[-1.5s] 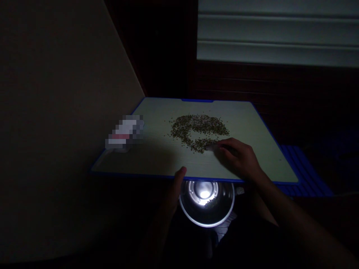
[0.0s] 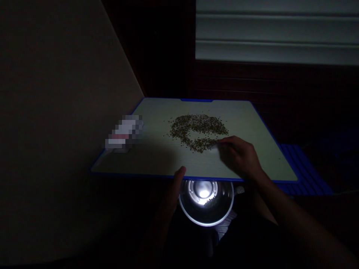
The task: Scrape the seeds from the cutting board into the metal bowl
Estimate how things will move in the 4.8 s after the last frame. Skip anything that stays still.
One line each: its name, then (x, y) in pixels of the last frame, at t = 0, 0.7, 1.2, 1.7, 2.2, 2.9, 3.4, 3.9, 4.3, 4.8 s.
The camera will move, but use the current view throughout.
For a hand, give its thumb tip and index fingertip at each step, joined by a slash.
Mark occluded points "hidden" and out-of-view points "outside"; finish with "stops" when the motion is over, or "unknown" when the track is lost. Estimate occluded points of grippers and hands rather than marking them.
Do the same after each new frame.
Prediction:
clear plastic semicircular scraper: (215, 146) (212, 156) (210, 169) (212, 150) (212, 148) (215, 146) (216, 148) (210, 154) (209, 163) (209, 169)
right hand: (227, 147)/(219, 144) (217, 156)/(213, 152) (214, 167)/(210, 163) (221, 149)/(217, 145) (221, 150)/(216, 146) (224, 147)/(218, 144) (222, 149)/(216, 148) (219, 153)/(213, 150) (215, 160)/(209, 157) (215, 166)/(210, 164)

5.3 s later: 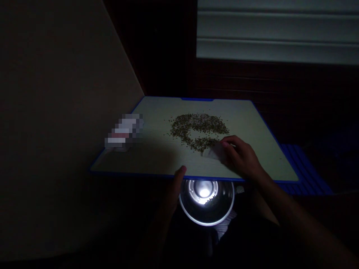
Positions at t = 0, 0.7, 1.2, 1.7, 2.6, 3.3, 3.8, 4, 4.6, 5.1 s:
clear plastic semicircular scraper: (213, 152) (211, 147) (210, 149) (209, 149) (206, 160) (206, 169) (210, 146) (211, 146) (209, 147) (209, 148)
right hand: (223, 147)/(219, 145) (221, 151)/(215, 142) (220, 151)/(212, 145) (220, 152)/(212, 146) (215, 160)/(208, 153) (214, 168)/(208, 163) (224, 149)/(215, 142) stops

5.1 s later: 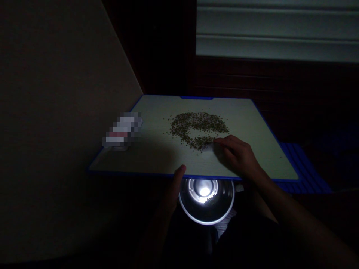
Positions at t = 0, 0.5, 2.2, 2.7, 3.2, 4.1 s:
clear plastic semicircular scraper: (209, 147) (209, 149) (206, 166) (206, 167) (207, 152) (197, 152)
right hand: (224, 149)/(213, 143) (224, 149)/(213, 144) (213, 164)/(206, 159) (214, 164)/(208, 159) (215, 153)/(211, 147) (205, 149)/(199, 145)

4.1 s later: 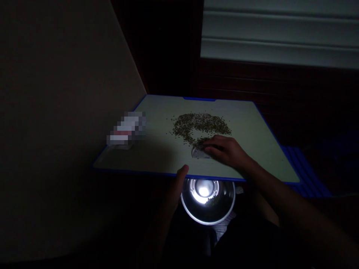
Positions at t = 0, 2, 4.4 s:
clear plastic semicircular scraper: (200, 152) (207, 143) (204, 159)
right hand: (208, 150)/(202, 146) (214, 143)/(210, 139) (212, 156)/(214, 156)

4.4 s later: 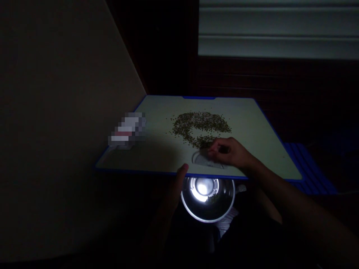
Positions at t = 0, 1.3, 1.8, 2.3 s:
clear plastic semicircular scraper: (203, 158) (216, 137) (214, 146) (213, 153)
right hand: (211, 155)/(213, 154) (219, 136)/(218, 137) (220, 140)/(219, 141) (215, 146)/(215, 148)

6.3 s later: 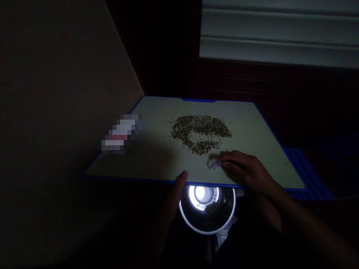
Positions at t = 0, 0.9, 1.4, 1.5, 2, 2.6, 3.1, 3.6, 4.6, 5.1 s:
clear plastic semicircular scraper: (216, 163) (216, 175) (207, 170) (207, 167) (216, 143) (213, 142) (218, 143) (219, 143) (215, 153) (213, 167)
right hand: (226, 166)/(219, 162) (223, 178)/(218, 171) (217, 175)/(210, 167) (216, 171)/(210, 163) (221, 146)/(218, 140) (225, 146)/(218, 140) (226, 146)/(221, 142) (225, 147)/(223, 144) (221, 154)/(218, 152) (215, 163)/(212, 161)

